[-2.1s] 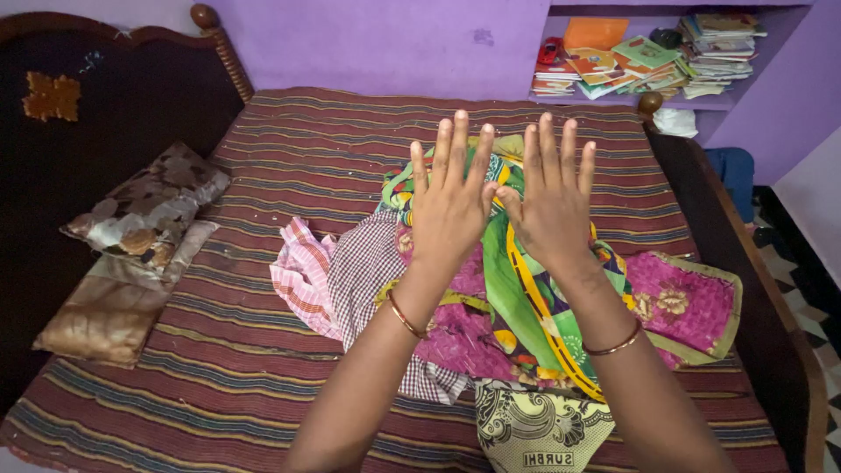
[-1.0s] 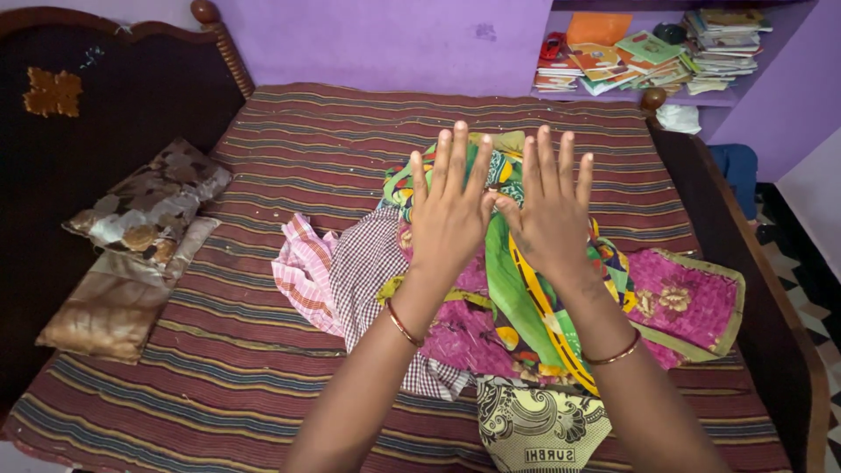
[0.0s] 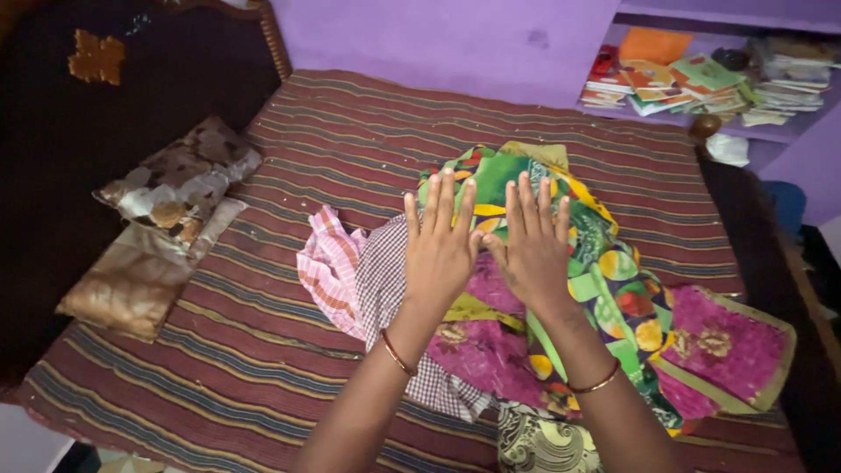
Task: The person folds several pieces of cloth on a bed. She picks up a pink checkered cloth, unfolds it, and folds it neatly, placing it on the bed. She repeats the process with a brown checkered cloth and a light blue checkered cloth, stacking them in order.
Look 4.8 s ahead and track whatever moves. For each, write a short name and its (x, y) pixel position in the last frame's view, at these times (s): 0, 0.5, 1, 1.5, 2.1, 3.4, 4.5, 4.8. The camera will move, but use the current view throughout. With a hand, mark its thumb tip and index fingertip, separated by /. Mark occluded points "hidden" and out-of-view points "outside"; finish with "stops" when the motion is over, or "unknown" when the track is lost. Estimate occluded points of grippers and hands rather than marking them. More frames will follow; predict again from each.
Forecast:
pink checkered cloth: (331, 269) (331, 269) (339, 264) (344, 266) (327, 227) (482, 294) (469, 273) (466, 274)
left hand: (481, 231)/(467, 181) (373, 225)/(362, 187) (347, 282)/(341, 272) (348, 295)/(349, 275) (355, 157)/(360, 155) (445, 215)/(459, 191) (457, 170)/(448, 163) (471, 177)/(476, 176)
right hand: (482, 233)/(514, 185) (379, 230)/(398, 196) (349, 297)/(357, 278) (370, 301)/(373, 306) (371, 184)/(381, 171) (487, 225)/(494, 212) (514, 225)/(524, 200) (505, 229)/(510, 219)

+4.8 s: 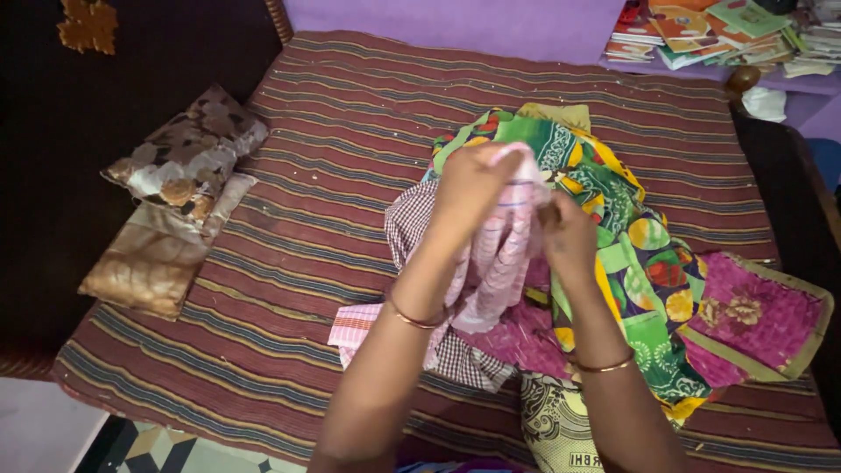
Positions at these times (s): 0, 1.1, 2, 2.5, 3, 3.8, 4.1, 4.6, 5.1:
pink checkered cloth: (497, 250) (515, 261) (500, 237) (556, 239) (503, 245) (552, 252) (557, 261) (501, 257) (532, 240)
left hand: (515, 155)/(518, 153) (509, 198)/(516, 180) (463, 150)/(469, 159) (459, 234)/(458, 229) (360, 142)/(362, 148) (434, 215)/(438, 213) (368, 196)/(374, 194) (535, 187)/(542, 186) (483, 227)/(481, 213)
right hand: (540, 205)/(545, 194) (547, 195)/(548, 180) (574, 197)/(577, 182) (819, 87)/(801, 93) unknown

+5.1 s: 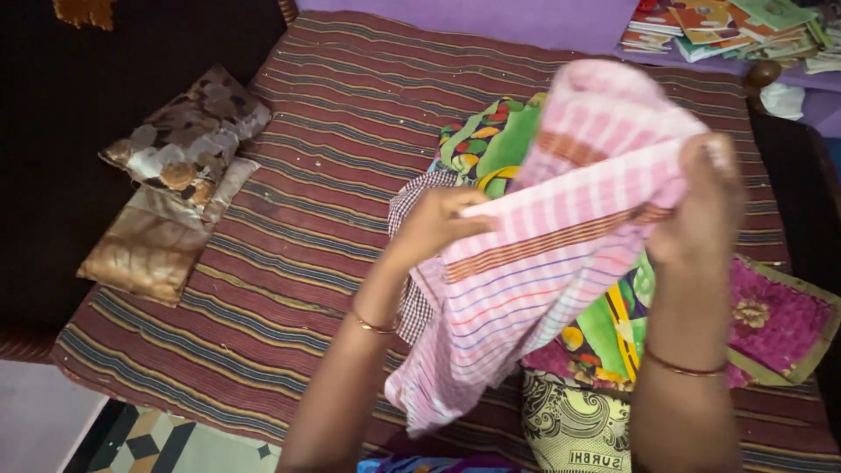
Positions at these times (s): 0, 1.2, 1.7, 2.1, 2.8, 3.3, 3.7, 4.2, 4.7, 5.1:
pink checkered cloth: (545, 243) (388, 250) (387, 259) (394, 255) (485, 249) (529, 260) (413, 231) (436, 303) (486, 375) (471, 392)
left hand: (495, 227)/(493, 212) (414, 190)/(426, 184) (467, 202)/(472, 198) (461, 195)/(480, 188) (420, 204)/(418, 184) (320, 209)/(324, 202) (190, 80)/(196, 74) (126, 146)/(124, 131) (232, 212)/(237, 208) (465, 339)/(477, 305)
right hand: (690, 139)/(684, 152) (453, 178)/(457, 167) (479, 184)/(475, 184) (471, 190)/(471, 180) (686, 81)/(679, 109) (778, 120)/(759, 142) (806, 206)/(787, 216) outside outside (642, 220)/(637, 217)

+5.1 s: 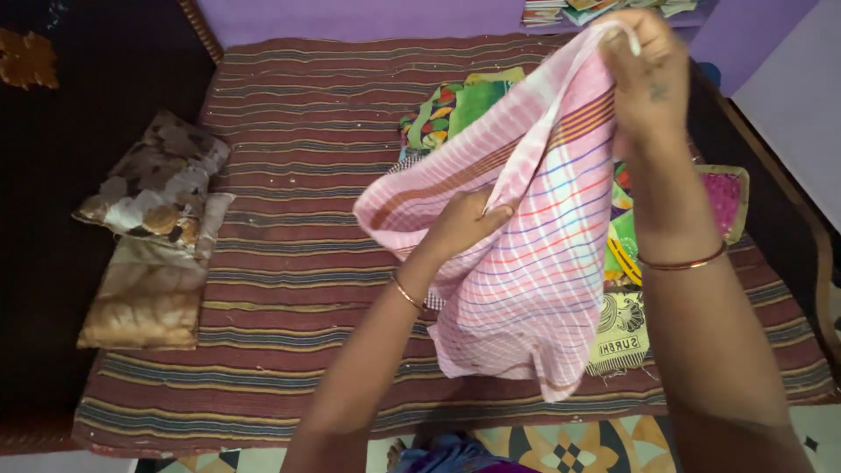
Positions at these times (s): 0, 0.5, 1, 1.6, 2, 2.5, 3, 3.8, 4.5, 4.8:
pink checkered cloth: (526, 236) (540, 210) (507, 164) (476, 198) (458, 226) (454, 237) (477, 277) (468, 174) (434, 238) (477, 193)
left hand: (502, 214)/(500, 192) (335, 216)/(331, 214) (225, 100)/(227, 88) (161, 115)/(153, 98) (392, 118)/(388, 122) (486, 110)/(484, 106) (508, 151)/(502, 104) (338, 91)/(351, 77) (318, 171)/(316, 174) (311, 71)/(343, 67)
right hand: (613, 35)/(609, 35) outside (764, 39)/(758, 38) (718, 54)/(713, 53) (580, 90)/(576, 89) (496, 109)/(489, 97) (502, 146)/(486, 142) (639, 72)/(626, 74) (565, 182)/(545, 185) (594, 154)/(577, 163)

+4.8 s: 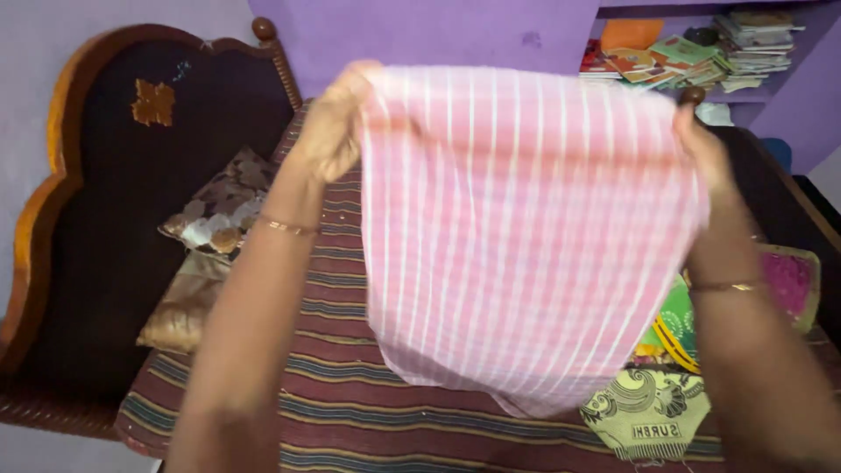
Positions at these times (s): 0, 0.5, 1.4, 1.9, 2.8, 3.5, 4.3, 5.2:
pink checkered cloth: (519, 236) (477, 291) (435, 286) (389, 233) (405, 322) (409, 328) (402, 322) (404, 358)
left hand: (384, 116)/(411, 115) (366, 219)/(409, 228) (321, 222)/(318, 209) (288, 220)/(293, 215) (327, 348)/(324, 347) (341, 331)/(325, 317) (357, 346)/(370, 326) (346, 309)/(350, 305)
right hand: (642, 213)/(624, 219) (594, 221)/(551, 229) (506, 211)/(503, 200) (443, 234)/(443, 226) (436, 346)/(443, 340) (428, 321)/(442, 304) (404, 355)/(394, 336) (418, 305)/(420, 299)

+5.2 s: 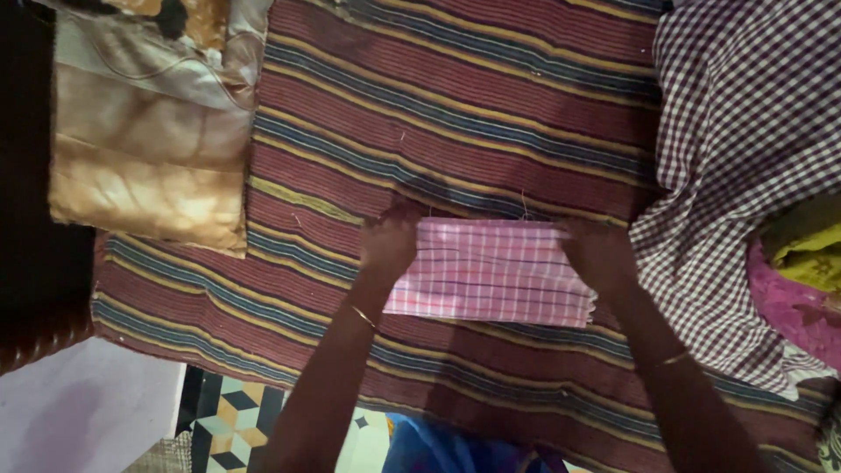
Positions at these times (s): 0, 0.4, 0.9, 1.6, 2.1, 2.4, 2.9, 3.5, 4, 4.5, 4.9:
pink checkered cloth: (489, 271) (482, 269) (481, 263) (496, 216) (434, 184) (410, 225) stops
brown checkered cloth: (736, 184) (736, 184) (736, 184) (736, 184) (736, 184) (736, 184) (795, 149) hidden hidden hidden hidden
left hand: (407, 235)/(411, 217) (466, 272)/(462, 236) (406, 259)/(373, 237) (484, 345)/(531, 334) (423, 271)/(438, 267) (490, 256)/(504, 244) (566, 327)/(565, 267) outside unknown
right hand: (560, 246)/(558, 225) (478, 283)/(491, 241) (547, 263)/(596, 241) (556, 213)/(507, 203) (554, 213)/(556, 198) (607, 208)/(663, 198) (786, 229)/(763, 215) outside unknown

